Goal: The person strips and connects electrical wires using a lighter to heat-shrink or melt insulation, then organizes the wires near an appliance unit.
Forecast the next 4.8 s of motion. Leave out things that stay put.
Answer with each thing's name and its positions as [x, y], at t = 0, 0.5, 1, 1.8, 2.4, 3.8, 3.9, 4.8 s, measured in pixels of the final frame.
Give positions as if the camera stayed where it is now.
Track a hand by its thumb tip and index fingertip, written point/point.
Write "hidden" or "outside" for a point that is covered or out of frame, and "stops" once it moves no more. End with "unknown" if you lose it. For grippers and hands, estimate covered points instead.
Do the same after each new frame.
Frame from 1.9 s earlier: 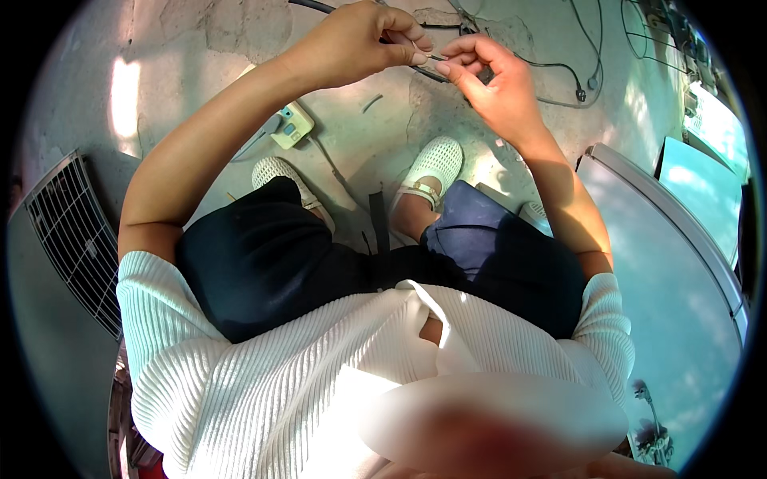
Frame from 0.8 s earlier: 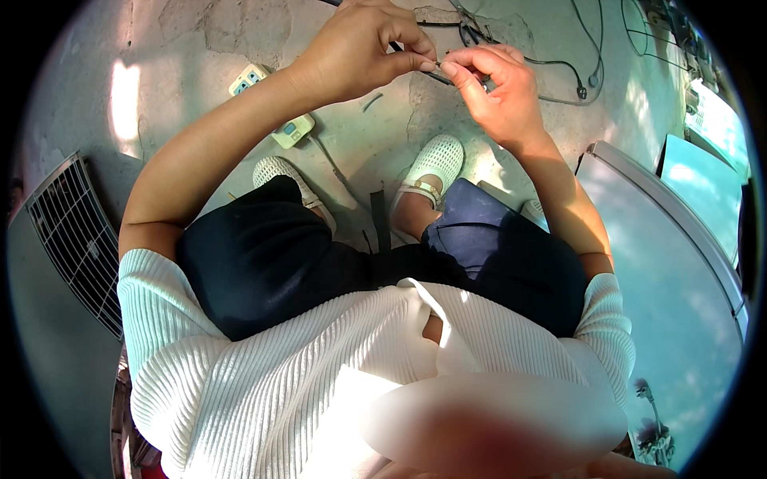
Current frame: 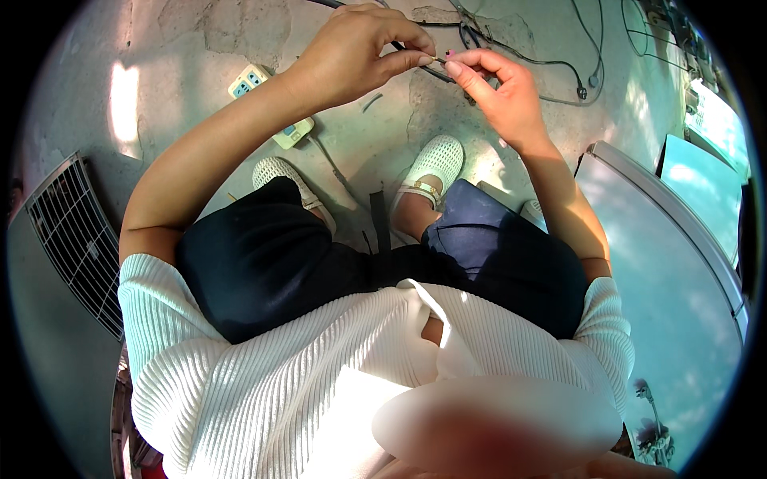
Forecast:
black power cord: [328, 4] [328, 3] [330, 3] [326, 7] [326, 9] [305, 11] [300, 12] [331, 14]
left hand: [428, 59]/[425, 45] [418, 60]/[424, 53] [424, 50]/[420, 44] [432, 63]/[428, 55] [423, 59]/[419, 52] [415, 55]/[408, 50] [411, 51]/[403, 48] [422, 77]/[417, 73]
right hand: [449, 72]/[447, 66] [452, 75]/[452, 69] [455, 68]/[449, 66] [449, 70]/[446, 65] [445, 72]/[444, 64] [450, 77]/[448, 75] [455, 84]/[456, 84] [445, 99]/[450, 95]

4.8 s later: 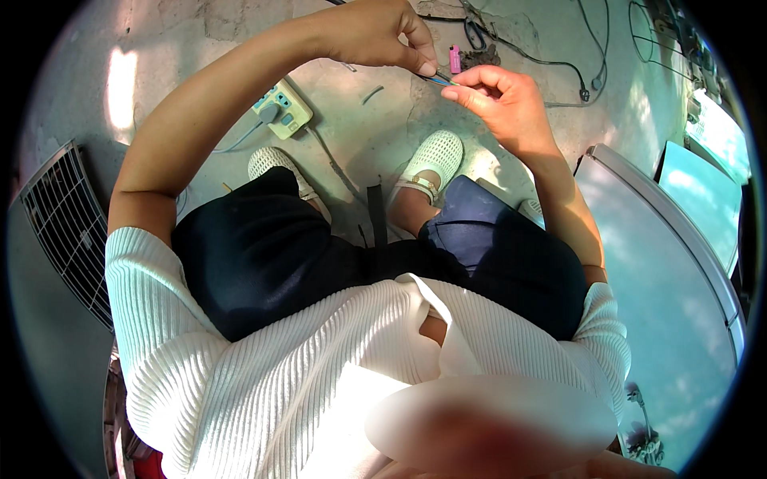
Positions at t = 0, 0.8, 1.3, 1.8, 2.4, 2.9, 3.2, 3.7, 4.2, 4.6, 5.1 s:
black power cord: [336, 2] [392, 41] [434, 62] [430, 64] [441, 64] [431, 63] [423, 59] [422, 61] [434, 66] [423, 60] [438, 69]
left hand: [426, 70]/[421, 65] [447, 76]/[443, 67] [420, 58]/[418, 48] [416, 50]/[418, 45] [423, 54]/[426, 43] [418, 50]/[417, 40] [417, 48]/[419, 38] [422, 51]/[415, 50] [415, 55]/[414, 44] [421, 48]/[414, 41] [423, 59]/[426, 46]
right hand: [449, 93]/[453, 90] [454, 90]/[457, 91] [466, 92]/[467, 91] [464, 87]/[468, 87] stops

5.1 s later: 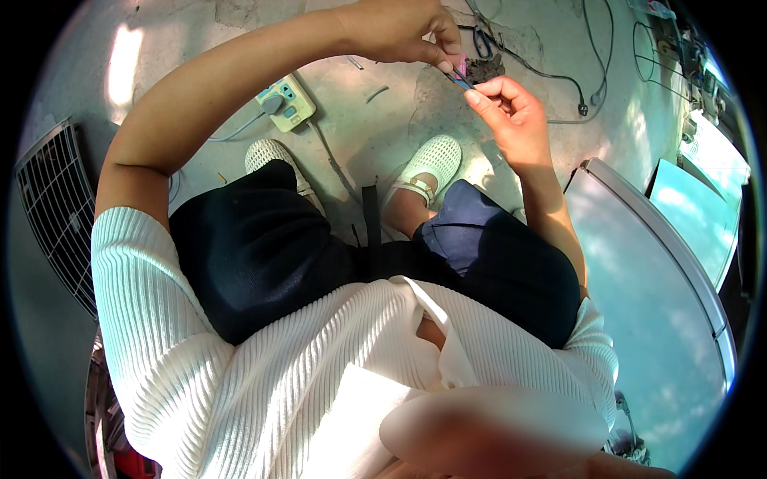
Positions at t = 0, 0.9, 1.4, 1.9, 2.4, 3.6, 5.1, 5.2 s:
black power cord: [454, 75] [376, 2] [376, 2] [390, 15] [401, 26] [393, 12] outside outside
grey power cord with plug: [581, 122] [579, 121] [579, 122] [579, 120] [577, 118] [576, 121] [497, 117] [497, 117]
left hand: [441, 64]/[445, 52] [447, 78]/[451, 71] [450, 84]/[451, 79] [435, 73]/[435, 68] [426, 14]/[420, 21] [377, 10]/[386, 29] [376, 15]/[379, 8] [378, 6]/outside
right hand: [468, 96]/[471, 96] [461, 97]/[463, 97] [460, 98]/[462, 98] [453, 99]/[457, 100] [461, 102]/[463, 102] [460, 96]/[457, 95] [505, 107]/[504, 99] [524, 110]/[523, 102]

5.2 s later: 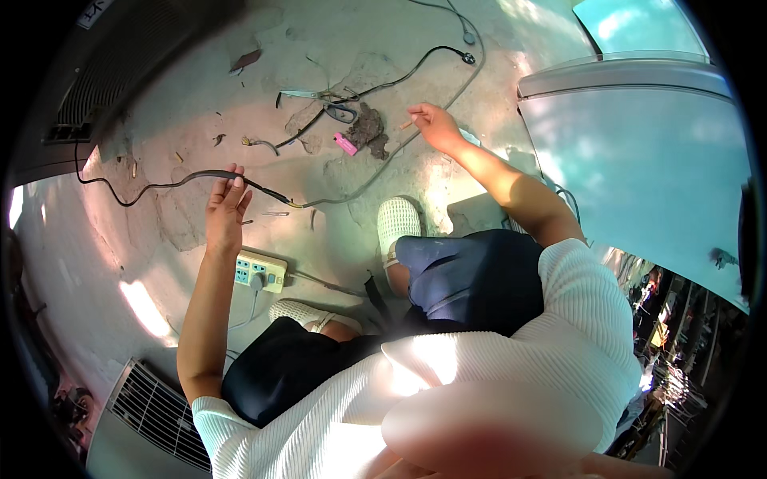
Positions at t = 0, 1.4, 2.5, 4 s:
black power cord: [182, 182] [225, 197] stops
grey power cord with plug: [399, 148] [424, 32] [384, 44] [381, 98]
left hand: [241, 181]/[240, 169] [262, 318]/[258, 314] [277, 187]/[293, 186] [175, 268]/[175, 253]
right hand: [414, 122]/[409, 116] [365, 22]/[352, 16] [290, 80]/[280, 66] [279, 117]/[256, 100]

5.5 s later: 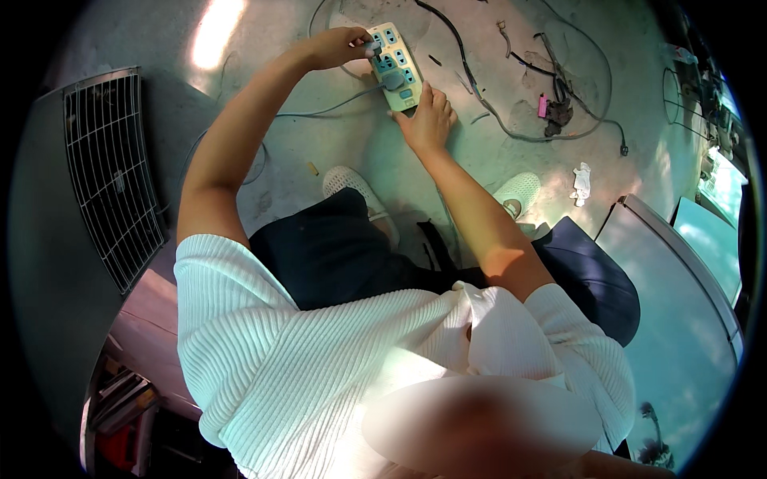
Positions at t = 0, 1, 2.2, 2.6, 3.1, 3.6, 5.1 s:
grey power cord with plug: [608, 72] [614, 88] [614, 93] [614, 100] stops
cream power strip: [393, 66] [379, 55] stops
left hand: [371, 51]/[368, 49] [363, 55]/[353, 42] [365, 55]/[363, 43] [364, 60]/[362, 45] [358, 51]/[354, 39] [358, 51]/[354, 38] [366, 55]/[367, 40]
right hand: [395, 114]/[428, 84] [381, 103]/[415, 73] [380, 100]/[411, 69] stops

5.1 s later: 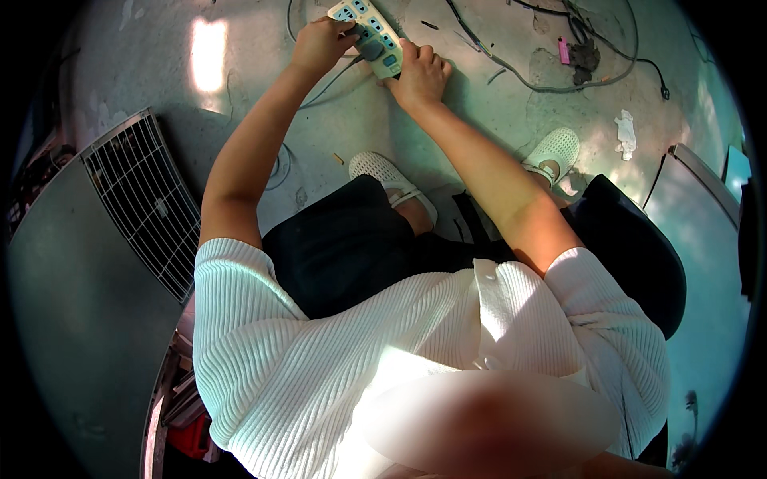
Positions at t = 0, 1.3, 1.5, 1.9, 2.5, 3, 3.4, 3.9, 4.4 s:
grey power cord with plug: [636, 36] outside outside outside outside stops
left hand: [355, 37]/[351, 23] [353, 44]/[363, 36] [355, 40]/[358, 37] [366, 36]/[367, 30] outside [227, 4]/[220, 24] outside outside outside
right hand: [384, 79]/[405, 40] [387, 86]/[406, 45] [393, 90]/[405, 44] [491, 141]/[471, 92] [533, 226]/[508, 168] [546, 179]/[524, 117] [541, 181]/[536, 135] [536, 180]/[526, 133] [536, 161]/[525, 113]

